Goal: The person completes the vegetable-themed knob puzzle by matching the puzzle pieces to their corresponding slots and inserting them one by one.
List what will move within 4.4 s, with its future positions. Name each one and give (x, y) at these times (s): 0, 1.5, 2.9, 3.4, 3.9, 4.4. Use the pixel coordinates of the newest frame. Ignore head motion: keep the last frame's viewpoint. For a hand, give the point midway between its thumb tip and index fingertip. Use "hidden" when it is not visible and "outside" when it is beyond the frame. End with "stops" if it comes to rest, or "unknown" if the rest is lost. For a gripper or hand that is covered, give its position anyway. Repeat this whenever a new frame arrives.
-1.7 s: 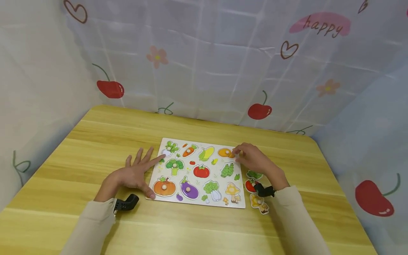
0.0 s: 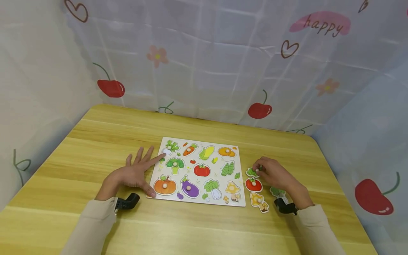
green pea pod puzzle piece: (253, 172) (227, 170) stops
red tomato puzzle piece: (254, 185) (254, 185) (254, 185) (254, 185) (253, 185) (246, 181)
right hand: (257, 172) (229, 170) (243, 179) (253, 187) (253, 187) (246, 182)

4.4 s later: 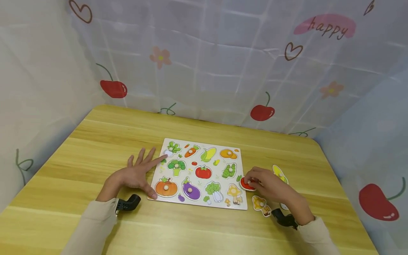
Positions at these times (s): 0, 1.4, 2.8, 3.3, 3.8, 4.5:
red tomato puzzle piece: (248, 183) (209, 172) (203, 171) stops
right hand: (248, 185) (210, 172) (211, 170) (235, 167) (259, 166) (281, 174)

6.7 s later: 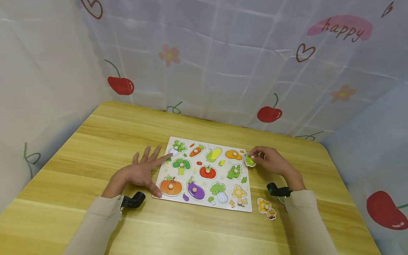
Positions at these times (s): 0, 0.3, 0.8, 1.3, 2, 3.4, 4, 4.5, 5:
yellow corn puzzle piece: (251, 160) (240, 157) (228, 155) (216, 156) (211, 156) stops
right hand: (253, 158) (244, 155) (231, 154) (219, 154) (213, 155) (248, 187) (266, 206) stops

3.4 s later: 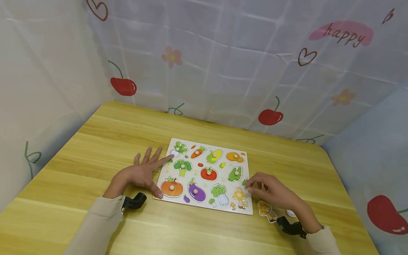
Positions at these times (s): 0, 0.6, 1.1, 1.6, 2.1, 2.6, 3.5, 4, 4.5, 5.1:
orange mushroom puzzle piece: (266, 210) (267, 211) (266, 211) (265, 209) (261, 207) (252, 203) (239, 198) stops
right hand: (249, 189) (267, 208) (270, 212) (267, 210) (262, 206) (254, 201) (240, 197) (239, 198) (239, 198) (254, 196)

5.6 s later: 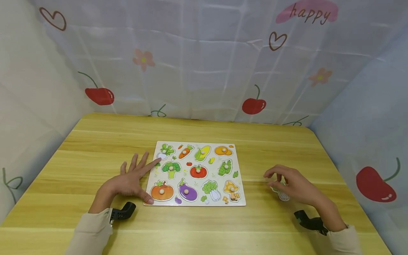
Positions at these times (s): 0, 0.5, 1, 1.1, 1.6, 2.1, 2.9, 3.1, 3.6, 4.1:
green and white cabbage puzzle piece: (280, 191) (280, 191) (280, 189) (279, 189) (279, 189) (270, 189) (241, 182) (229, 183) (213, 189) (212, 192)
right hand: (268, 182) (282, 187) (283, 191) (284, 191) (282, 191) (273, 189) (242, 184) (232, 185) (216, 191) (214, 194)

